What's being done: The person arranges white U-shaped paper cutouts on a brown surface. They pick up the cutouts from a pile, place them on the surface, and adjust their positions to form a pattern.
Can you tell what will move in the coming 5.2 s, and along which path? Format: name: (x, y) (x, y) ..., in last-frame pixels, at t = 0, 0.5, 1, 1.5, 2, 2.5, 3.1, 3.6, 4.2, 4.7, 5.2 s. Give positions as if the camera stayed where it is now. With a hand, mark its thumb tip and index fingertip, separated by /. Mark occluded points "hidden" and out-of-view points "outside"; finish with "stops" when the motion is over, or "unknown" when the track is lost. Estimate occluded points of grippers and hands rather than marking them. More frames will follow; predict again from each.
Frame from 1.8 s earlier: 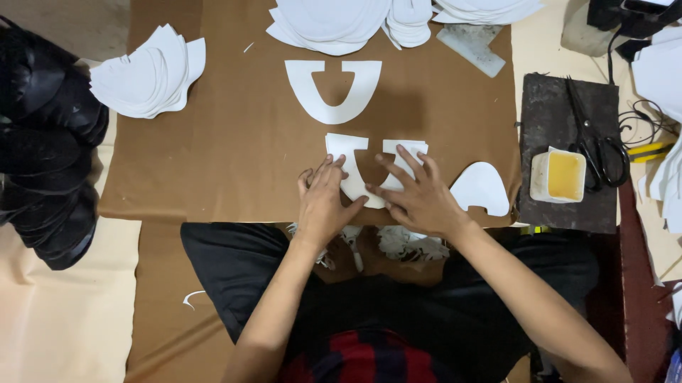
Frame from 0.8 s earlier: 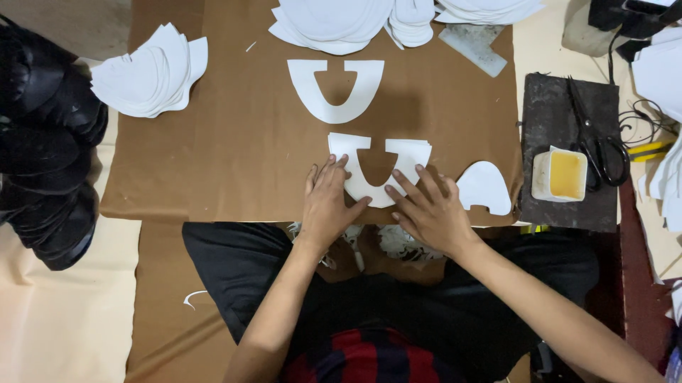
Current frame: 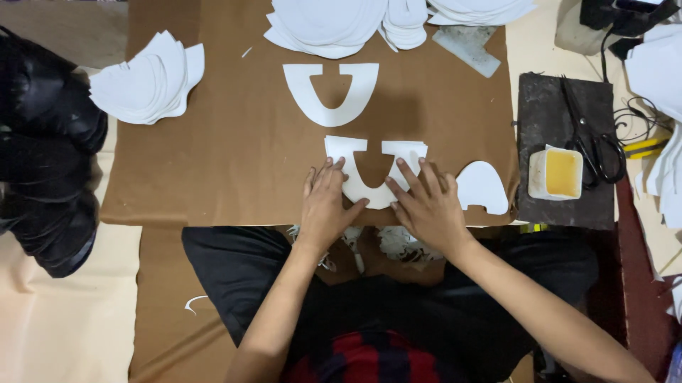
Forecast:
white U-shaped paper cutout: (373, 197) (374, 196) (374, 193) (375, 193) (374, 194) (375, 194) (375, 194) (377, 195) (381, 193) (414, 180) (434, 121)
left hand: (367, 203)/(347, 181) (368, 203)/(348, 181) (379, 201)/(348, 175) (380, 200)/(349, 177) (357, 186)/(333, 167) (356, 188)/(340, 193) (364, 190)/(344, 189) (362, 190)/(338, 179) (364, 191)/(354, 191) (418, 159)/(426, 155) (403, 142)/(396, 126)
right hand: (393, 201)/(387, 180) (397, 196)/(391, 179) (408, 192)/(398, 179) (435, 168)/(433, 154) (414, 179)/(424, 160) (409, 187)/(416, 167) (409, 186)/(414, 169) (409, 186)/(412, 169) (409, 186)/(413, 169) (435, 167)/(464, 116) (480, 132)/(513, 87)

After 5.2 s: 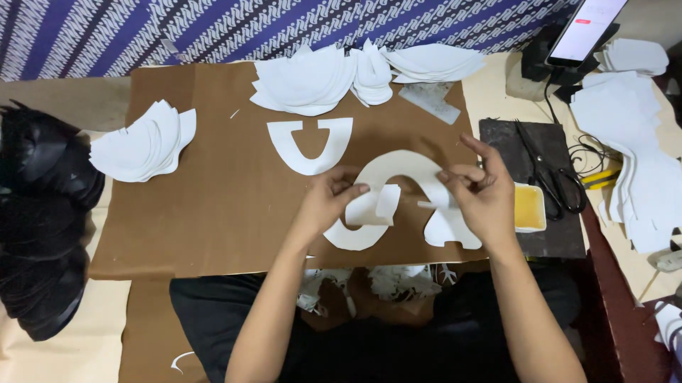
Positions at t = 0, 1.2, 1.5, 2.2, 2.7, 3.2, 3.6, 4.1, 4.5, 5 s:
white U-shaped paper cutout: (399, 170) (388, 129) (387, 124) stops
white U-shaped paper cutout: (354, 238) (354, 238) (354, 238) (354, 238) (354, 238) (354, 238) (354, 238) (364, 233) stops
left hand: (372, 190)/(367, 176) (353, 152)/(346, 147) (352, 145)/(345, 141) (351, 160)/(351, 151) (350, 152)/(354, 145) (346, 154)/(352, 148) (324, 187)/(321, 185) (369, 252)/(365, 222) (365, 248)/(365, 226) (365, 249)/(362, 230)
right hand: (441, 177)/(465, 138) (424, 156)/(440, 137) (425, 147)/(441, 129) (430, 150)/(440, 132) (429, 165)/(434, 131) (428, 164)/(434, 135) (474, 172)/(495, 150) (516, 223)/(529, 205) (534, 222)/(535, 214) (541, 242)/(547, 236)

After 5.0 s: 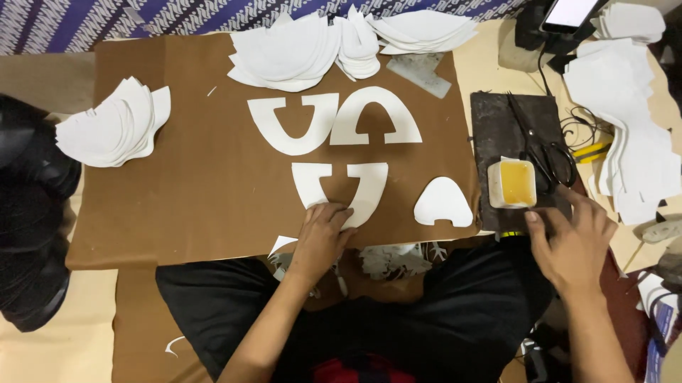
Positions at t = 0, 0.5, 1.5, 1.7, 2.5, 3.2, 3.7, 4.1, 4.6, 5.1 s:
white U-shaped paper cutout: (356, 211) (356, 211) (324, 205) (323, 204) (334, 215) (337, 216) (338, 218) (340, 218) stops
left hand: (354, 230)/(351, 211) (355, 230)/(351, 213) (323, 200)/(313, 180) (322, 200)/(311, 181) (324, 221)/(307, 181) (327, 224)/(307, 182) (327, 225)/(307, 182) (325, 225)/(308, 185) (332, 234)/(333, 226) (354, 253)/(345, 222)
right hand: (532, 217)/(538, 211) (532, 211)/(542, 219) (330, 200)/(331, 171) (329, 199)/(328, 172) (343, 201)/(323, 194) (341, 201)/(323, 192) (360, 215)/(341, 213) (459, 195)/(465, 177) (506, 201)/(510, 192) (515, 221)/(523, 208)

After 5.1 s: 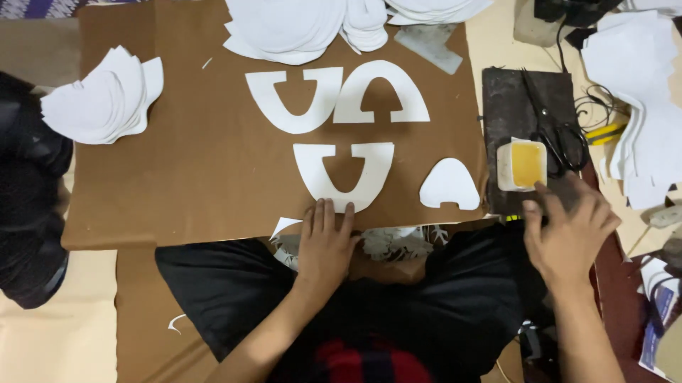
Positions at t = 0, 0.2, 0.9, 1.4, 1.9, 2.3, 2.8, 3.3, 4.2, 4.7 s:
white U-shaped paper cutout: (344, 198) (344, 200) (345, 197) (335, 197) (328, 191) (337, 198) (344, 199) stops
right hand: (523, 206)/(532, 193) (520, 203)/(537, 194) (370, 204)/(357, 182) (348, 219)/(339, 201) (342, 207)/(331, 194) (351, 211)/(339, 197) (363, 210)/(355, 199) (381, 164)/(360, 156) (383, 161)/(362, 158) (391, 164)/(376, 163)

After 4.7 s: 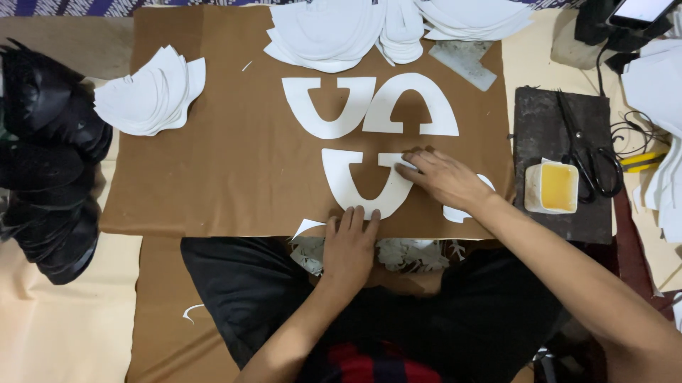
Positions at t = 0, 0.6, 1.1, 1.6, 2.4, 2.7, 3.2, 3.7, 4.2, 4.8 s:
right hand: (418, 174)/(403, 171) (424, 173)/(398, 168) (419, 177)/(401, 170) (541, 200)/(559, 180) (560, 224)/(567, 214) (490, 214)/(499, 209) (405, 166)/(387, 164) (418, 171)/(396, 169) (410, 197)/(394, 189) (399, 214)/(379, 201)

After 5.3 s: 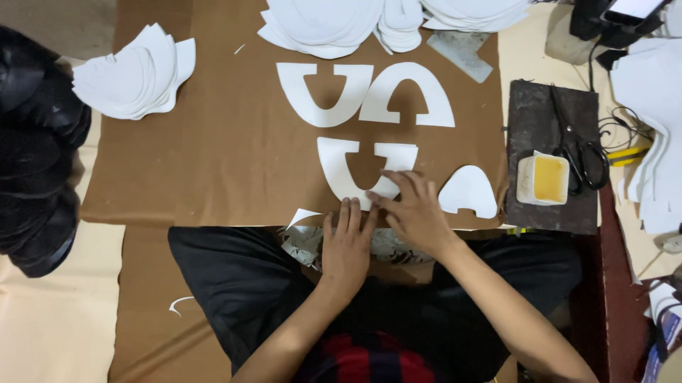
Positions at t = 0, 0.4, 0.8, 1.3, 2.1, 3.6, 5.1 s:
white U-shaped paper cutout: (360, 193) (366, 195) (365, 196) (366, 196) (371, 195) (511, 59) (493, 111)
left hand: (366, 236)/(375, 206) (365, 236)/(377, 203) (365, 239)/(377, 203) (365, 232)/(377, 202) (340, 208)/(352, 206) (309, 194)/(313, 187) (327, 169)/(306, 161)
right hand: (391, 207)/(372, 197) (408, 187)/(393, 175) (399, 173)/(380, 156) (412, 171)/(399, 160) (412, 239)/(415, 214) (511, 76)/(565, 55) (398, 185)/(434, 155)

